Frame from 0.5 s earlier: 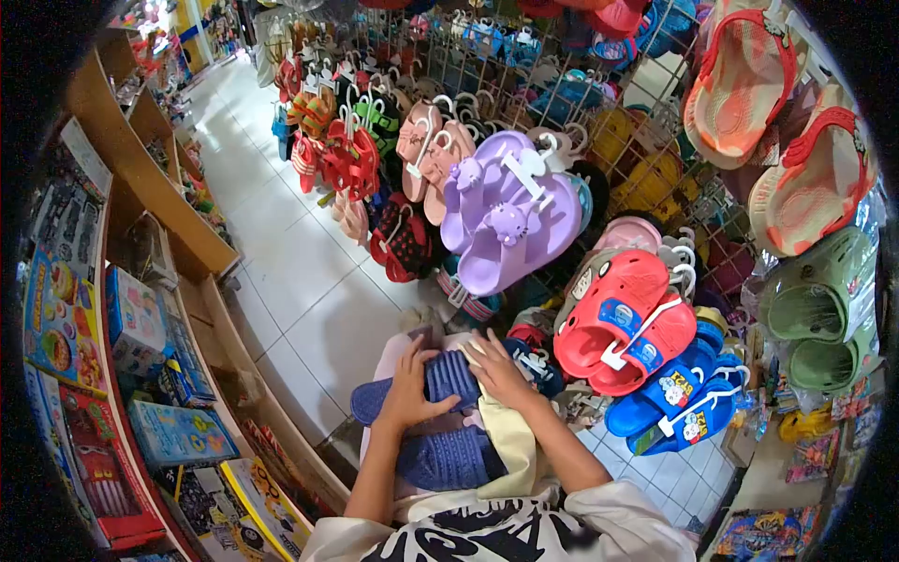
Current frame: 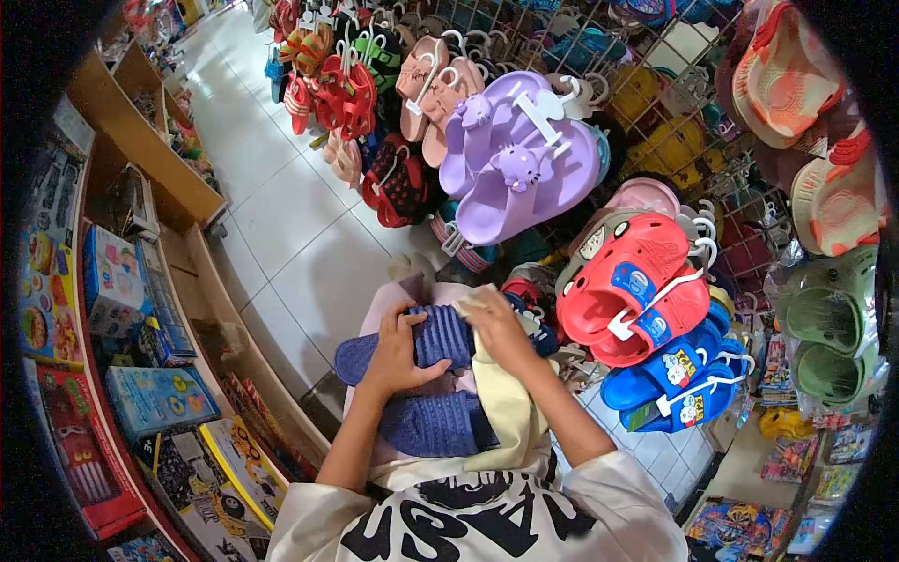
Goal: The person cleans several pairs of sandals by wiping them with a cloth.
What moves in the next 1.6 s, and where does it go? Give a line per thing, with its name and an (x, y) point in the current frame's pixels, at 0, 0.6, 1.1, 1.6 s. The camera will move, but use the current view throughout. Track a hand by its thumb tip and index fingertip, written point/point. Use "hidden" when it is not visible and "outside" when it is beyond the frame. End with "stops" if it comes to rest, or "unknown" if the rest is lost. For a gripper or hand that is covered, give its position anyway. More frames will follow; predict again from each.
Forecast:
pale yellow cloth: (506, 396) (505, 389) (516, 418) (506, 407)
right hand: (475, 321)/(465, 310) (485, 312)/(477, 302) (501, 368)/(496, 364) (490, 341)/(483, 334)

